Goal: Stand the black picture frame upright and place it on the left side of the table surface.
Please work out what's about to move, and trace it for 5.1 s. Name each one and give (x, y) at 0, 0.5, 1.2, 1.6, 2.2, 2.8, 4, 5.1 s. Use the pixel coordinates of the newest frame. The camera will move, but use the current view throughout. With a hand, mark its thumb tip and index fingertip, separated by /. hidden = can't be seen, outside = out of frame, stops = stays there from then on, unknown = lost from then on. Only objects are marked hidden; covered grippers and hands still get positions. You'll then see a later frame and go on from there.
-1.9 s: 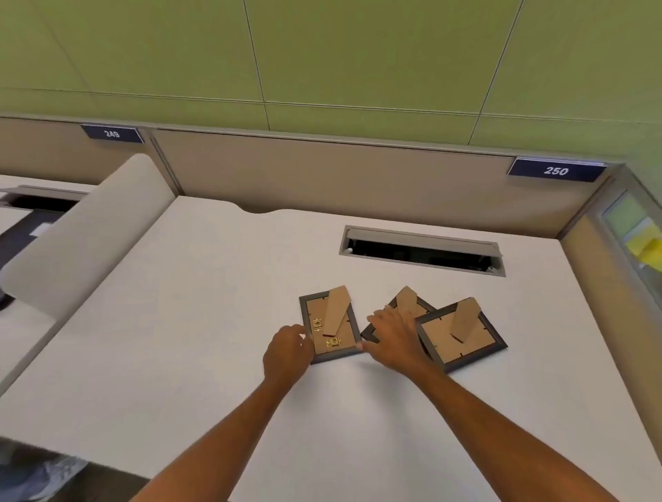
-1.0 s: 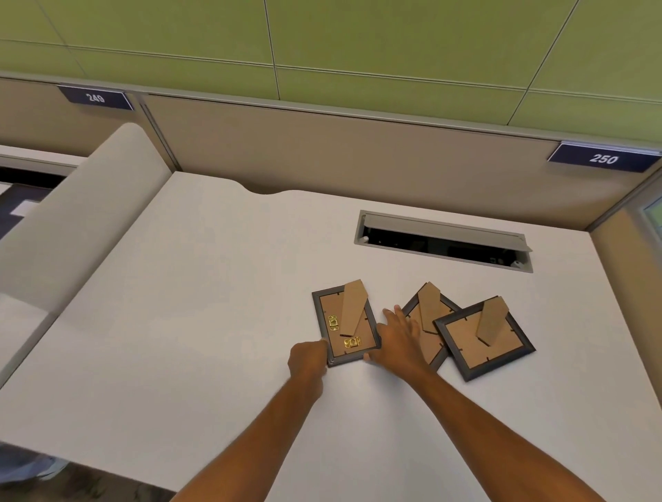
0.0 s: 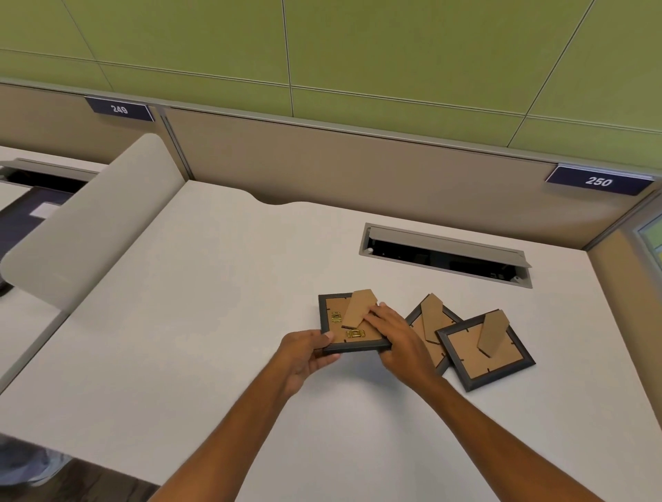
black picture frame with flower print: (352, 321) (348, 320) (339, 336) (330, 334) (312, 308) (291, 270) (277, 278) (278, 278)
left hand: (334, 340)/(332, 338) (316, 300)/(312, 312) (306, 307)/(329, 322) (298, 307)/(318, 321) (278, 276)/(305, 290) (255, 240)/(282, 252) (231, 263)/(256, 275) (405, 315)/(409, 335)
right hand: (375, 345)/(368, 312) (360, 325)/(354, 317) (351, 305)/(362, 300) (340, 301)/(349, 296) (321, 274)/(329, 274) (312, 224)/(302, 240) (298, 239)/(295, 249) (480, 346)/(476, 348)

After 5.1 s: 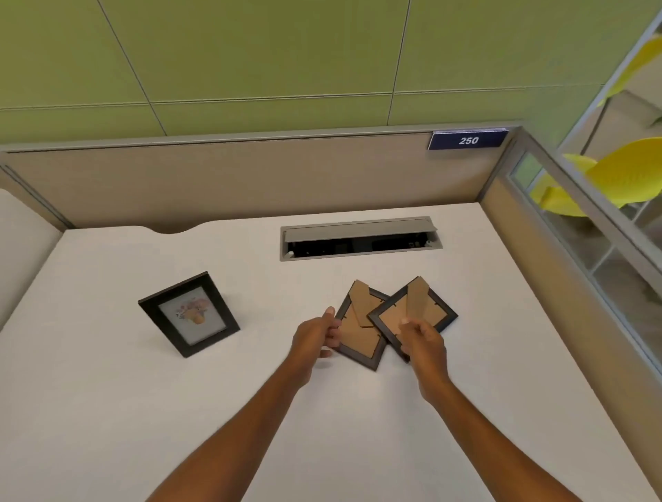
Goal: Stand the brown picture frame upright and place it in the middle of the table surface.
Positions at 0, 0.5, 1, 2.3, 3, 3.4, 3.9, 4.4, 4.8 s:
brown picture frame with donut print: (413, 318) (413, 318) (416, 318) (404, 309) (380, 306) (353, 302) (324, 318) (299, 323) (294, 316)
left hand: (330, 311)/(341, 329) (381, 292)/(375, 313) (391, 287)/(384, 311) (381, 315)/(385, 280) (343, 311)/(356, 297) (326, 311)/(336, 297) (294, 325)/(300, 314) (269, 330)/(273, 320) (264, 322)/(270, 311)
right hand: (404, 319)/(401, 322) (430, 343)/(433, 339) (429, 348)/(435, 342) (431, 327)/(429, 324) (423, 301)/(407, 321) (399, 291)/(392, 306) (364, 290)/(344, 306) (332, 293)/(317, 310) (322, 282)/(306, 300)

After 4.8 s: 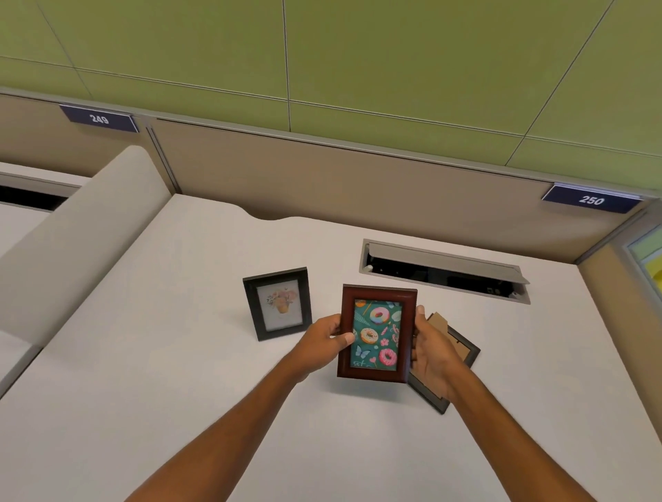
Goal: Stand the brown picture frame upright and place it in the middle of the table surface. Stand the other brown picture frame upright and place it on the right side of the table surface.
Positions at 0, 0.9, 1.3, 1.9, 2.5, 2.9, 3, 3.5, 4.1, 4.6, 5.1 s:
brown picture frame with donut print: (376, 333) (366, 295) (363, 289) stops
brown picture frame with birthday print: (445, 357) (445, 357) (445, 357) (445, 357) (445, 357) (445, 357) (445, 357) (441, 362) (444, 359) (458, 346) (463, 348)
left hand: (352, 332)/(356, 322) (340, 276)/(355, 286) (327, 270)/(349, 279) (330, 280)/(346, 287) (348, 331)/(352, 339) (387, 340)/(387, 345) (397, 342)/(395, 349) (412, 358)/(413, 367) (401, 364)/(414, 350) (428, 351)/(432, 334) (438, 322)/(444, 318)
right hand: (417, 309)/(391, 321) (404, 258)/(370, 277) (396, 254)/(368, 272) (396, 256)/(366, 273) (431, 278)/(405, 288) (478, 335)/(453, 345) (484, 356)/(462, 367) (470, 381)/(454, 392) (470, 392)/(474, 381) (487, 385)/(485, 363) (489, 366)/(494, 352)

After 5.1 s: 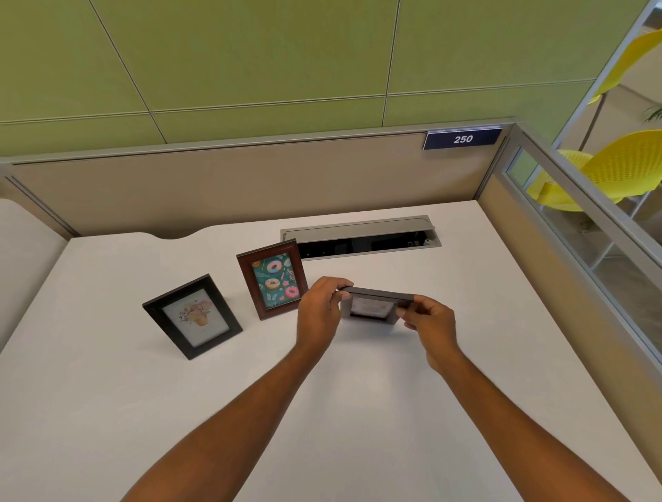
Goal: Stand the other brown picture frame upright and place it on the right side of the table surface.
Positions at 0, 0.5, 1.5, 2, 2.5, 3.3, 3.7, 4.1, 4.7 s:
brown picture frame with birthday print: (373, 304) (369, 320) (359, 312) (372, 293) (364, 268) stops
left hand: (340, 288)/(345, 283) (328, 282)/(337, 283) (326, 304)/(329, 312) (343, 282)/(339, 290) (331, 234)/(346, 254) (330, 242)/(345, 256) (334, 261)/(341, 271) (322, 302)/(319, 305) (203, 355)/(219, 361)
right hand: (399, 313)/(400, 299) (382, 320)/(382, 309) (367, 301)/(367, 297) (380, 275)/(372, 277) (380, 233)/(364, 250) (380, 237)/(366, 254) (396, 245)/(379, 261) (399, 289)/(387, 308) (265, 304)/(264, 316)

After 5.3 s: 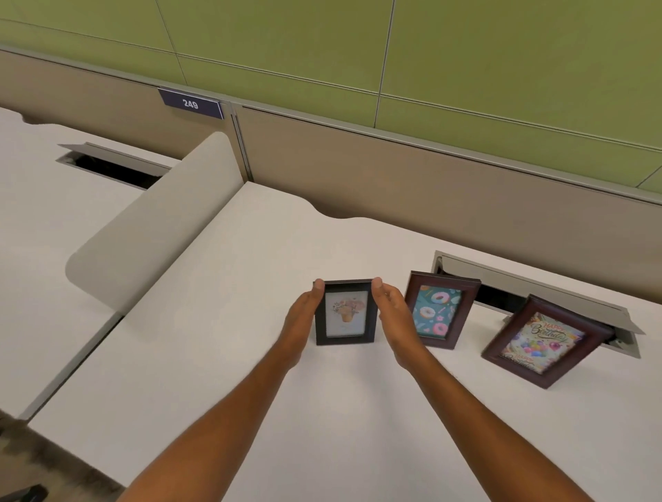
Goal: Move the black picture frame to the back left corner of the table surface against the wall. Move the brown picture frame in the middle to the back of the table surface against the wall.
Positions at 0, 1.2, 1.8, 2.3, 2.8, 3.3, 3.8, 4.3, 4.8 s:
black picture frame with flower print: (345, 312) (267, 221) (250, 189) (246, 184) stops
left hand: (322, 280)/(334, 293) (226, 181)/(253, 192) (214, 156)/(237, 168) (212, 152)/(234, 161) (213, 163)/(233, 166) (219, 211)/(228, 215) (294, 246)/(303, 253) (388, 270)/(391, 282) (421, 271)/(436, 292)
right hand: (377, 279)/(370, 286) (286, 185)/(280, 200) (262, 154)/(256, 170) (260, 150)/(253, 164) (257, 148)/(251, 166) (274, 183)/(274, 199) (332, 243)/(321, 263) (472, 288)/(459, 297) (487, 283)/(465, 293)

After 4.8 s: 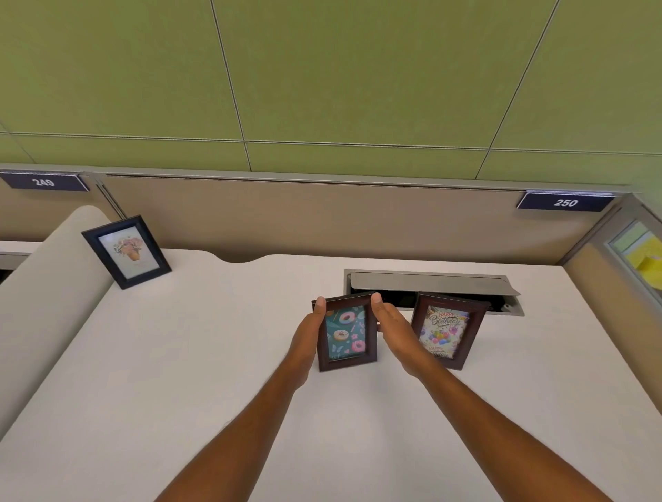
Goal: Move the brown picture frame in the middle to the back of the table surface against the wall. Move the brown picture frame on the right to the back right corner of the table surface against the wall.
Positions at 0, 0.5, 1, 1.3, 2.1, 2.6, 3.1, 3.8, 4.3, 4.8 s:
brown picture frame with donut print: (345, 331) (346, 333) (324, 294) (320, 271) (317, 257) stops
left hand: (319, 300)/(340, 315) (314, 297)/(340, 312) (295, 255)/(320, 266) (290, 232)/(312, 245) (289, 221)/(309, 236) (275, 245)/(290, 258) (281, 297)/(297, 311) (331, 328)/(343, 343) (387, 320)/(390, 333) (428, 298)/(428, 309)
right hand: (377, 295)/(368, 307) (375, 286)/(357, 306) (351, 251)/(334, 273) (348, 227)/(330, 250) (342, 217)/(327, 238) (348, 217)/(336, 237) (356, 238)/(349, 258) (427, 308)/(416, 321) (514, 329)/(497, 339) (492, 306)/(472, 317)

